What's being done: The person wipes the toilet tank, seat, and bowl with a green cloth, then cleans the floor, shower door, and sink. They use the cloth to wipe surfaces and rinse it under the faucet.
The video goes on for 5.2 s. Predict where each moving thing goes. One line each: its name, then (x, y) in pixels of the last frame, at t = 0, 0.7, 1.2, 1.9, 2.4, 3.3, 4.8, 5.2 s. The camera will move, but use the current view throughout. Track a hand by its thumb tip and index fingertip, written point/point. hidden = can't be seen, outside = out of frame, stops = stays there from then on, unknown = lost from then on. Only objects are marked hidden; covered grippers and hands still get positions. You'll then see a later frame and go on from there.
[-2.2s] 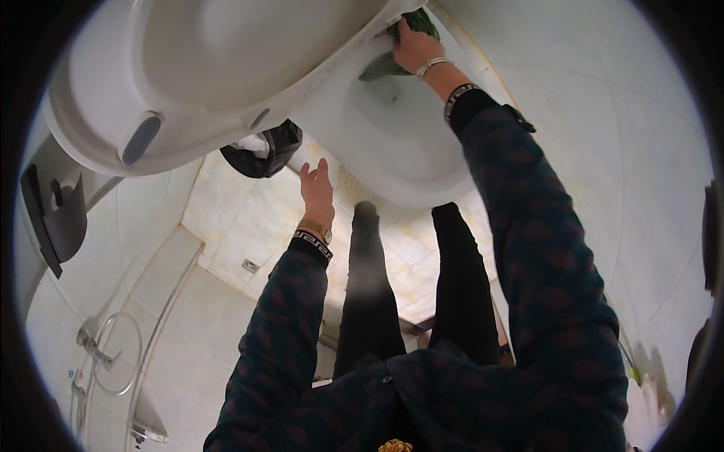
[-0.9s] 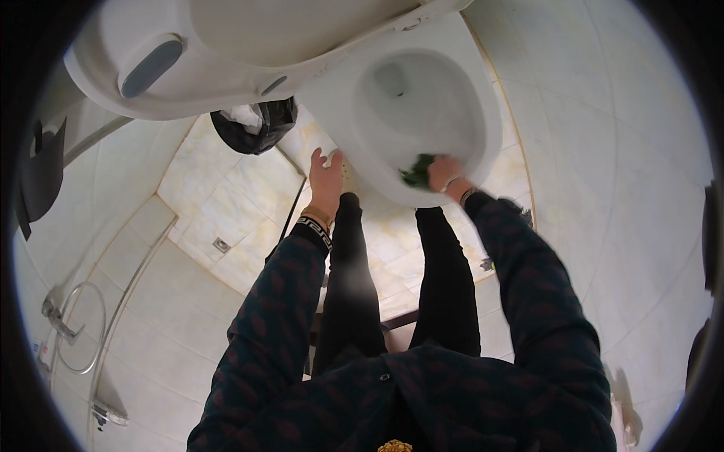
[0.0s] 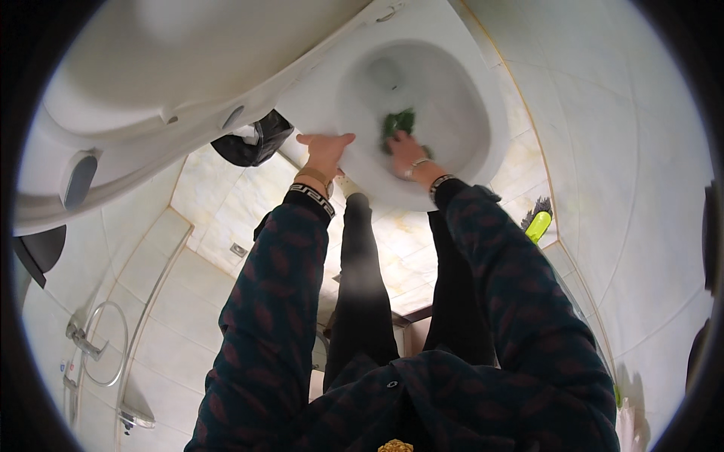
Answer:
green cloth: (397, 127) (362, 127) (369, 148) (341, 105) (340, 97) (348, 92) (440, 74) (453, 136)
left hand: (353, 134)/(319, 136) (354, 148)/(343, 139) (352, 143)/(339, 141) (345, 160)/(339, 153) (354, 147)/(331, 144) (356, 154)/(338, 145) (350, 145)/(317, 145) (350, 147)/(310, 147)
right hand: (399, 154)/(390, 137) (375, 155)/(359, 137) (380, 162)/(366, 157) (346, 115)/(346, 89) (351, 89)/(355, 77) (343, 100)/(334, 90) (441, 118)/(444, 109) (437, 163)/(441, 163)

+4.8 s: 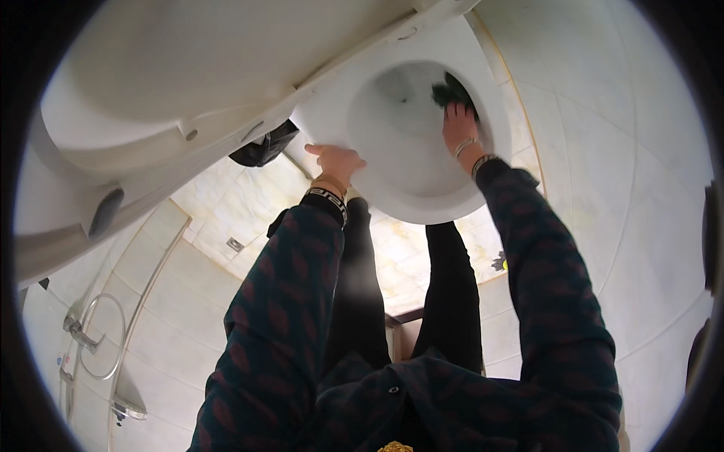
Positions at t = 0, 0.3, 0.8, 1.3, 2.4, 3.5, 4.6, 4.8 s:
green cloth: (450, 93) (456, 151) (419, 166) (458, 132) (421, 130) (362, 127) (366, 140) (364, 143)
right hand: (448, 135)/(451, 126) (439, 175)/(442, 175) (392, 176)/(387, 168) (435, 153)/(431, 146) (420, 127)/(422, 119) (359, 121)/(353, 111) (366, 152)/(358, 136) (365, 147)/(358, 137)

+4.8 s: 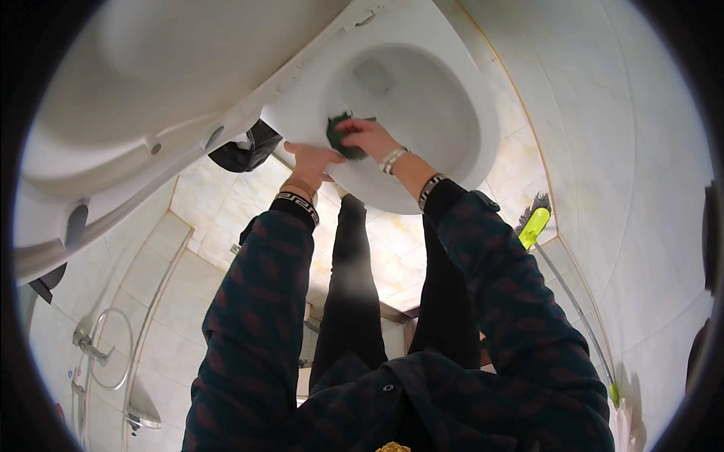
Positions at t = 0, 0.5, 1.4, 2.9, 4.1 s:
green cloth: (342, 134) (396, 172) (431, 178) (445, 93) (441, 112)
left hand: (344, 155)/(312, 142) (337, 130)/(304, 142) (338, 128)/(299, 143) (343, 126)/(295, 145) (346, 127)/(299, 142)
right hand: (343, 138)/(336, 128) (381, 189)/(379, 183) (438, 206)/(428, 195) (451, 116)/(449, 111) (435, 99)/(436, 96)

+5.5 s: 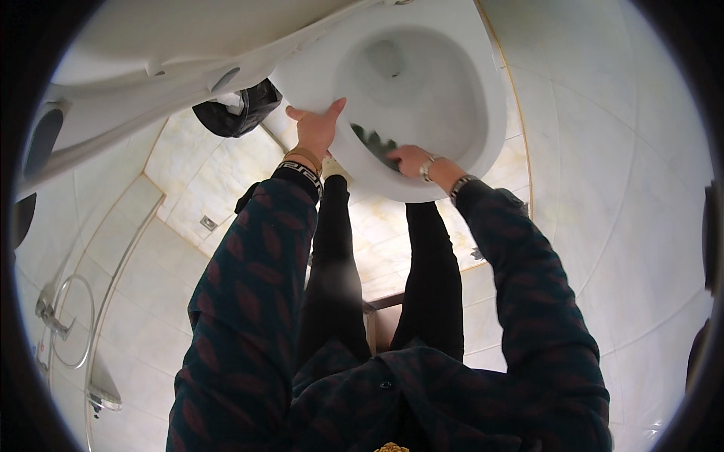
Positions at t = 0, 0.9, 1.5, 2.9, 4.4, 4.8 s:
green cloth: (376, 146) (452, 142) (460, 72) (390, 98) (357, 116) (356, 58)
left hand: (344, 100)/(291, 111) (341, 101)/(297, 109) (341, 100)/(296, 108) (342, 105)/(292, 110) (321, 92)/(286, 109) (315, 94)/(281, 110)
right hand: (394, 160)/(383, 153) (445, 177)/(439, 156) (478, 89)/(455, 80) (389, 117)/(390, 105) (360, 145)/(351, 137) (348, 85)/(347, 71)

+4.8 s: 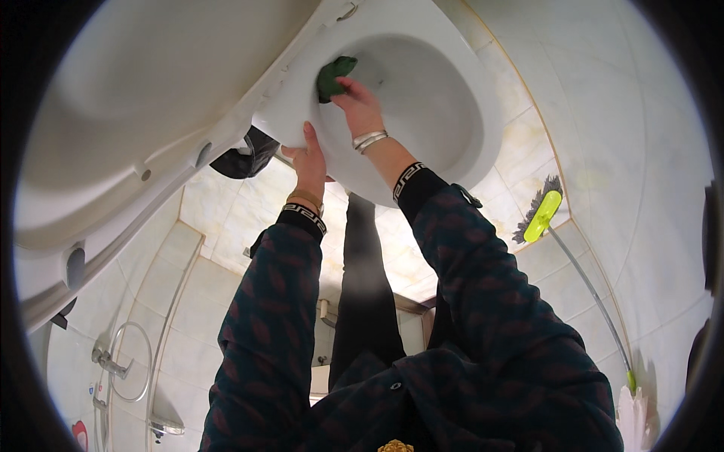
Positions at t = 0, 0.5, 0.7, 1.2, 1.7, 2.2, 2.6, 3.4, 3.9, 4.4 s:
green cloth: (334, 78) (313, 94) (324, 126) (333, 132) (456, 147) (464, 133) (404, 135) (387, 40) (397, 43) (431, 51)
left hand: (307, 124)/(284, 144) (277, 128)/(309, 130) (266, 141)/(302, 139) (290, 118)/(283, 128) (333, 120)/(295, 124) (334, 126)/(295, 125) (333, 123)/(304, 121) (335, 122)/(292, 124) stops
right hand: (335, 107)/(330, 93) (313, 128)/(309, 112) (330, 161)/(324, 153) (332, 167)/(330, 162) (446, 190)/(443, 184) (469, 155)/(466, 148) (374, 147)/(366, 132) (413, 61)/(410, 54) (412, 62)/(392, 46) (441, 50)/(440, 31)

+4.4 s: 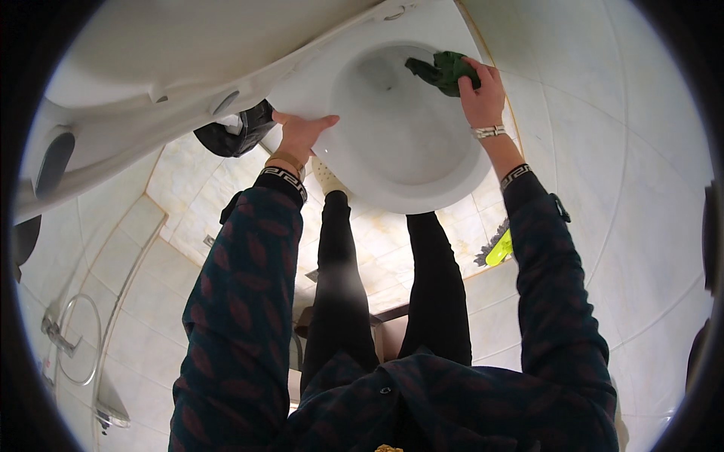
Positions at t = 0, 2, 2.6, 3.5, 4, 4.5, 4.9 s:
green cloth: (447, 72) (426, 17) (458, 69) (461, 159) (356, 183) (306, 104) (305, 130)
left hand: (337, 117)/(296, 110) (323, 127)/(297, 119) (324, 126)/(294, 115) (328, 119)/(300, 114) (326, 108)/(297, 114) (271, 142)/(282, 152) (273, 120)/(287, 122)
right hand: (456, 73)/(461, 56) outside (476, 58)/(479, 51) (459, 159)/(496, 148) (357, 192)/(366, 195) (311, 132)/(314, 104) (321, 148)/(306, 128)

